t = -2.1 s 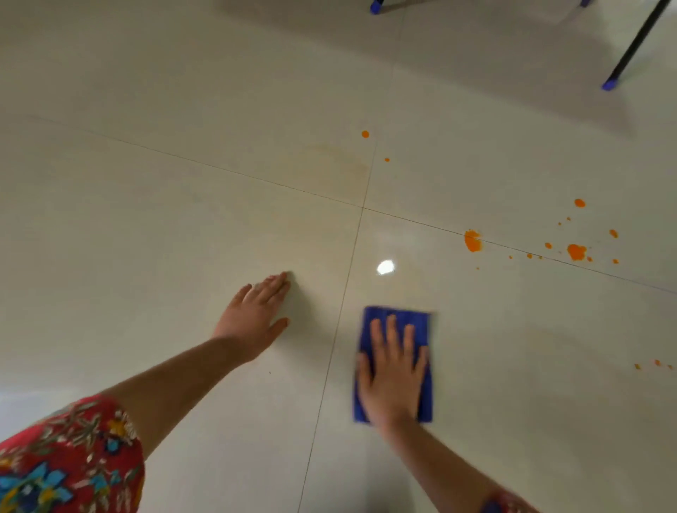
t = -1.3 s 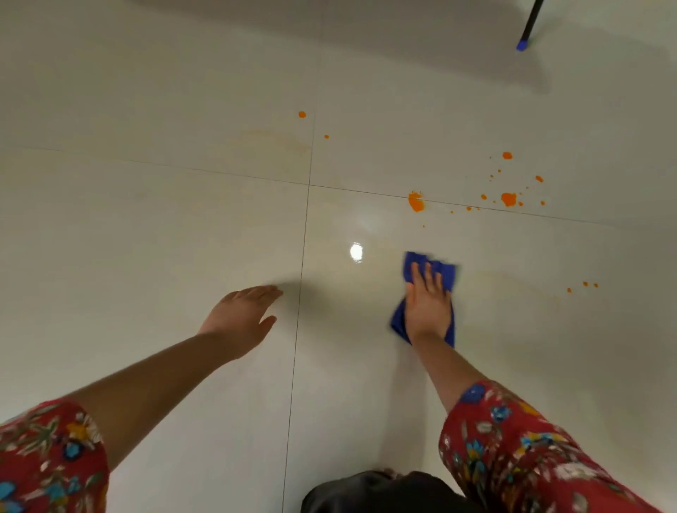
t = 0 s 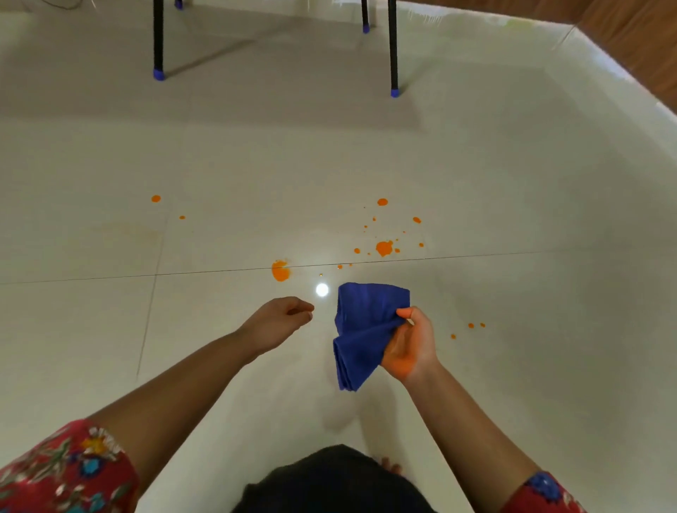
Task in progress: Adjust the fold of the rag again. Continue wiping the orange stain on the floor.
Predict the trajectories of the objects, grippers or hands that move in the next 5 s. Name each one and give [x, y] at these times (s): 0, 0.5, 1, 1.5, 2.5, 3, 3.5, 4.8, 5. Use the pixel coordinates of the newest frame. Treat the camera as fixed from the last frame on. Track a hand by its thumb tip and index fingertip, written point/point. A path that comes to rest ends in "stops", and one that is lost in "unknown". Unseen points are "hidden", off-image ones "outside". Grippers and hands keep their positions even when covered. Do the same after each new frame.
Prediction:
blue cleaning rag: [367, 328] [424, 311] [552, 352] [499, 418] [496, 365] [456, 340] [413, 315] [330, 346] [352, 298]
left hand: [311, 311]/[314, 307] [411, 289]/[411, 285] [446, 318]/[444, 313] [395, 341]/[399, 317] [373, 328]/[365, 292] [353, 312]/[358, 293] [314, 316]/[312, 291] [231, 314]/[230, 270] [224, 320]/[211, 269]
right hand: [390, 310]/[374, 301] [445, 311]/[428, 294] [576, 369]/[562, 338] [474, 392]/[501, 376] [477, 348]/[491, 330] [439, 328]/[446, 308] [395, 303]/[403, 282] [306, 358]/[296, 328] [329, 292]/[334, 268]

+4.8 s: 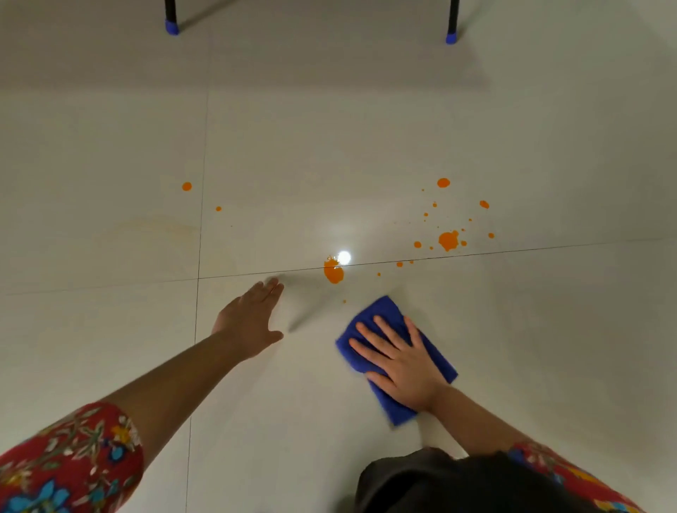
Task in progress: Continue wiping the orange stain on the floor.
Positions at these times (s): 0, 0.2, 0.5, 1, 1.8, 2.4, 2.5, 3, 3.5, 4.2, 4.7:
blue cleaning rag: [395, 359] [415, 302] [404, 331] [366, 335] [321, 324] [314, 274] [307, 234] [260, 215] [180, 207] [192, 199] [136, 227]
left hand: [285, 325]/[279, 274] [277, 331]/[258, 273] [276, 331]/[259, 270] [277, 331]/[260, 271] [245, 312]/[250, 280] [183, 293]/[155, 265] [170, 285]/[135, 259] [180, 286]/[96, 269] [181, 292]/[93, 268] stops
right hand: [369, 372]/[355, 338] [389, 295]/[392, 267] [380, 337]/[374, 305] [343, 349]/[326, 319] [301, 339]/[281, 314] [297, 291]/[275, 272] [283, 241]/[275, 217] [233, 217]/[231, 193] [155, 216]/[146, 191] [170, 211]/[157, 194] [111, 242]/[92, 224]

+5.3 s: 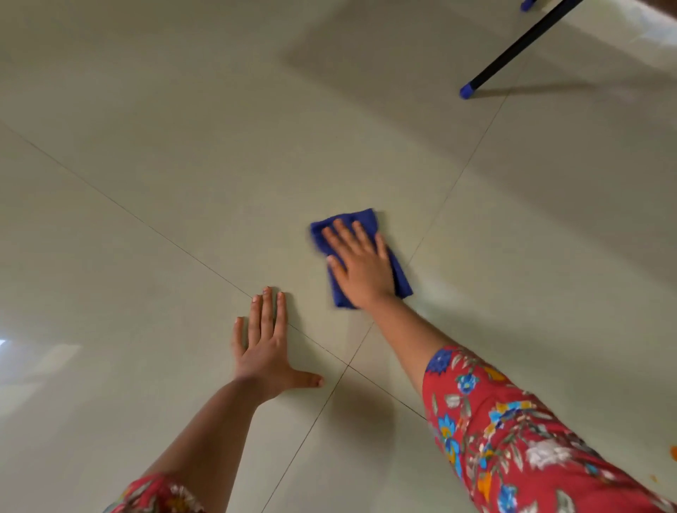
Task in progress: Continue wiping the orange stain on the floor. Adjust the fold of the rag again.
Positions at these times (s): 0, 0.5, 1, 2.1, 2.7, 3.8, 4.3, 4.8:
blue cleaning rag: [359, 259] [494, 289] [357, 313] [464, 360] [376, 307] [504, 397] [440, 465] outside
left hand: [330, 378]/[276, 290] [331, 379]/[275, 289] [331, 379]/[279, 291] [331, 380]/[279, 291] [246, 413]/[173, 355] [360, 438]/[355, 384] [347, 476]/[353, 466] [415, 494]/[428, 449]
right hand: [333, 259]/[331, 231] [474, 269]/[494, 254] [332, 322]/[320, 292] [433, 359]/[429, 324] [347, 297]/[354, 268] [472, 379]/[484, 348] outside outside

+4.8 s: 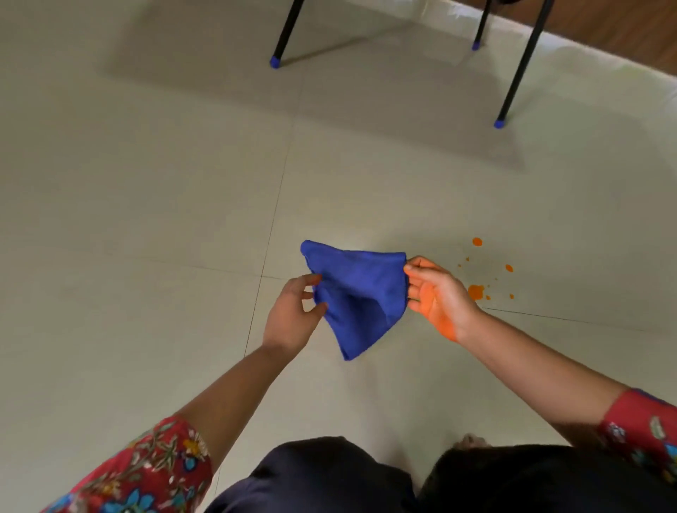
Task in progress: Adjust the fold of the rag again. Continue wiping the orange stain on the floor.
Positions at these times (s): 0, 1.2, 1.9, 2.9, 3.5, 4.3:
blue cleaning rag: [358, 291] [452, 253] [468, 275] [579, 291] [544, 312] [535, 296]
left hand: [320, 302]/[319, 277] [421, 234]/[417, 219] [447, 270]/[440, 263] [479, 271]/[482, 266] [451, 287]/[448, 258] [458, 292]/[436, 246]
right hand: [401, 269]/[406, 271] [494, 237]/[476, 237] [504, 279]/[494, 268] [558, 305]/[552, 303] [536, 300]/[551, 290] [523, 287]/[525, 273]

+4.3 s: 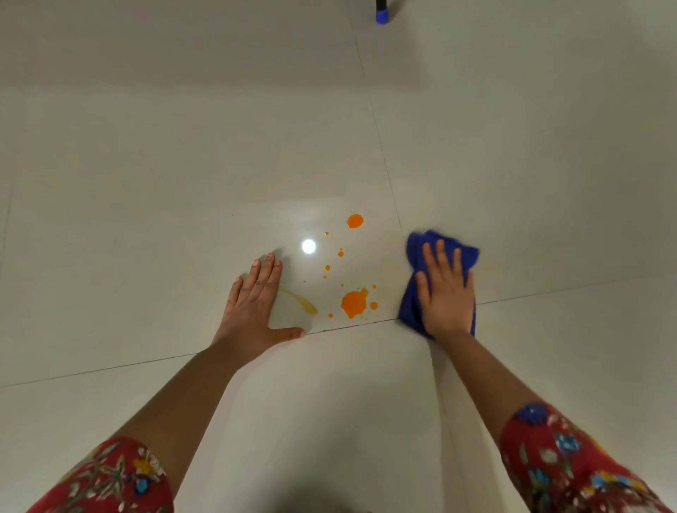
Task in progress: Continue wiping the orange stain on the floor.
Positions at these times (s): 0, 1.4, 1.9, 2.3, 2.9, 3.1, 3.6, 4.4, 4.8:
blue cleaning rag: [440, 283] [327, 218] [254, 248] [258, 290] [377, 343] [386, 273] [393, 252] [389, 265] [391, 225]
left hand: [307, 327]/[276, 256] [301, 321]/[270, 250] [259, 350]/[201, 283] [255, 361]/[198, 284] [288, 375]/[249, 285] [297, 381]/[253, 294] [292, 362]/[252, 289] [318, 323]/[281, 246] [334, 302]/[297, 222]
right hand: [421, 275]/[427, 249] [307, 222]/[296, 197] [237, 268]/[214, 246] [237, 299]/[220, 270] [351, 345]/[349, 308] [361, 265]/[374, 236] [370, 245]/[379, 218] [368, 260]/[370, 230] [372, 220]/[376, 192]

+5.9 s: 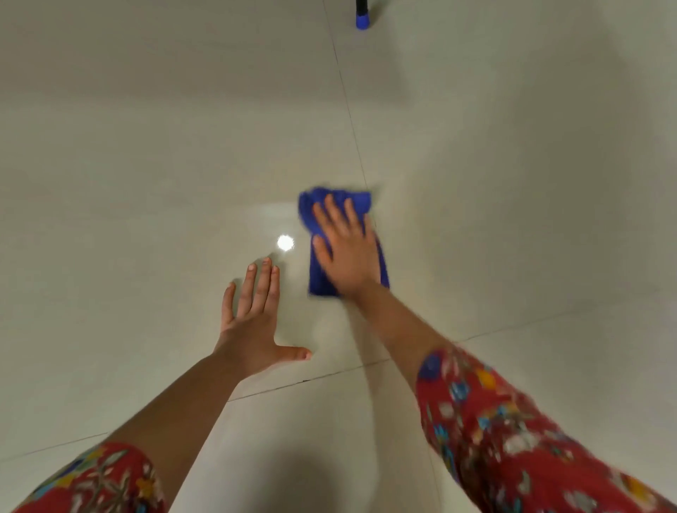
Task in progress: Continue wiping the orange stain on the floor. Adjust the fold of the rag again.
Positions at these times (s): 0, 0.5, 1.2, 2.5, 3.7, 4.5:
blue cleaning rag: [342, 241] [402, 242] [287, 206] [331, 261] [122, 325] [275, 353]
left hand: [318, 350]/[268, 261] [319, 350]/[270, 261] [315, 343]/[255, 256] [237, 435]/[154, 368] [1, 505]/outside [157, 370]/[181, 367]
right hand: [321, 237]/[324, 207] [386, 234]/[398, 208] [262, 206]/[260, 177] [300, 254]/[312, 224] [80, 346]/[65, 310] [306, 310]/[268, 312]

